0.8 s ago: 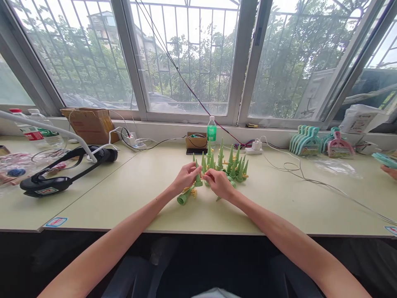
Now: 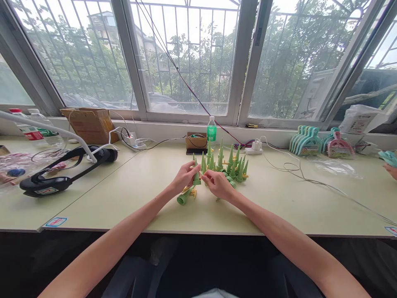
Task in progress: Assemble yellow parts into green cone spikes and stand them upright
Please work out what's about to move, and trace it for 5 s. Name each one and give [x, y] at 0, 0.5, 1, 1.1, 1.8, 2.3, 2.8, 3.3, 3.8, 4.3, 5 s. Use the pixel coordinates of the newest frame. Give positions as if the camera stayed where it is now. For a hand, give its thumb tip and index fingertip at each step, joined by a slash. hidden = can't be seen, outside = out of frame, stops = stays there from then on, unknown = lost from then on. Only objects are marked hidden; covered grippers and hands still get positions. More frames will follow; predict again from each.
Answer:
green cone spike: [197, 177] [198, 178] [202, 169] [202, 169] [203, 173] [203, 177] [203, 170] [203, 168] [204, 172] [205, 169] [204, 168]
left hand: [203, 165]/[198, 171] [204, 168]/[204, 171] [200, 162]/[192, 173] [201, 162]/[192, 178] [204, 166]/[197, 177] [206, 172]/[202, 167] [197, 160]/[197, 178] [199, 163]/[201, 184] [202, 167]/[201, 178] [206, 174]/[207, 167] [199, 163]/[201, 169]
right hand: [203, 176]/[206, 183] [204, 177]/[209, 185] [207, 171]/[210, 178] [207, 170]/[210, 178] [209, 169]/[211, 177] stops

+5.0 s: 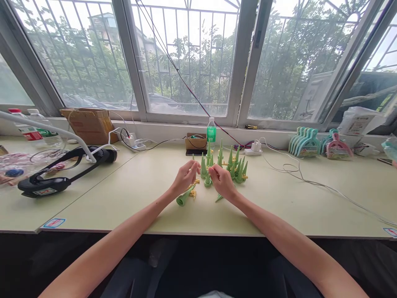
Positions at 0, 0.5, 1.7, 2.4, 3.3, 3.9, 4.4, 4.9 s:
left hand: [199, 164]/[200, 169] [202, 166]/[199, 185] [206, 177]/[203, 169] [208, 176]/[201, 180] [203, 168]/[200, 180] [205, 173]/[205, 174] [201, 164]/[198, 174] [202, 165]/[194, 187]

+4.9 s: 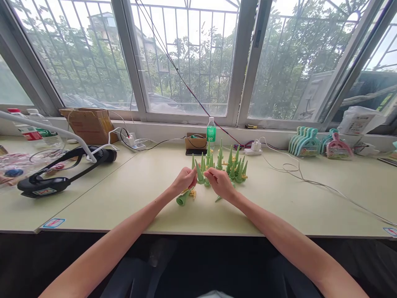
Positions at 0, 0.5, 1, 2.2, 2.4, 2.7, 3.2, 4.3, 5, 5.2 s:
left hand: [201, 165]/[194, 187] [201, 166]/[197, 186] [202, 166]/[198, 186] [203, 169]/[195, 184] [203, 169]/[193, 183] [203, 169]/[194, 181] [204, 171]/[200, 176] [206, 174]/[202, 168] [207, 178]/[203, 172] [207, 178]/[203, 173]

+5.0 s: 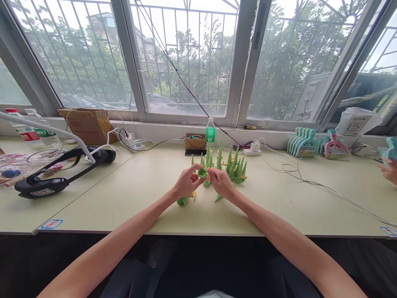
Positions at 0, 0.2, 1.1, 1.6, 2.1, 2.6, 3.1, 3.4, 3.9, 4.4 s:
left hand: [207, 179]/[203, 173] [206, 178]/[202, 173] [199, 165]/[195, 183] [204, 173]/[197, 179] [206, 178]/[207, 175] [206, 173]/[200, 167] [204, 169]/[203, 177] [203, 166]/[203, 177] [207, 174]/[203, 179] [207, 179]/[204, 175]

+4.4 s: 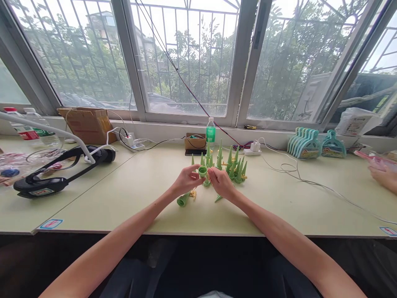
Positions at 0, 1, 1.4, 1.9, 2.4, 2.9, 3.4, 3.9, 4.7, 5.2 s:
left hand: [207, 179]/[204, 175] [200, 163]/[195, 179] [204, 169]/[197, 182] [206, 172]/[198, 180] [207, 177]/[200, 178] [195, 162]/[199, 172] [202, 166]/[197, 188] [205, 172]/[197, 185] [207, 180]/[199, 177] [206, 175]/[200, 174]

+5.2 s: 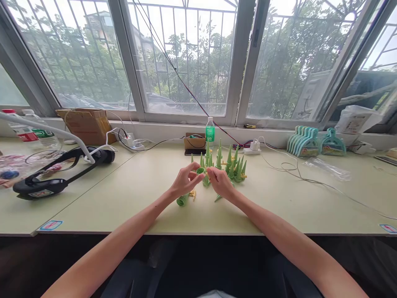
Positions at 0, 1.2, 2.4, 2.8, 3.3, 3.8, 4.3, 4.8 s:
green cone spike: [200, 171] [204, 174] [205, 171] [205, 175] [206, 179] [205, 174] stops
left hand: [205, 175]/[200, 173] [205, 174]/[195, 183] [205, 172]/[204, 167] [204, 170]/[199, 182] [206, 176]/[204, 181] [205, 178]/[206, 178] [204, 174]/[203, 174] [202, 168]/[201, 187]

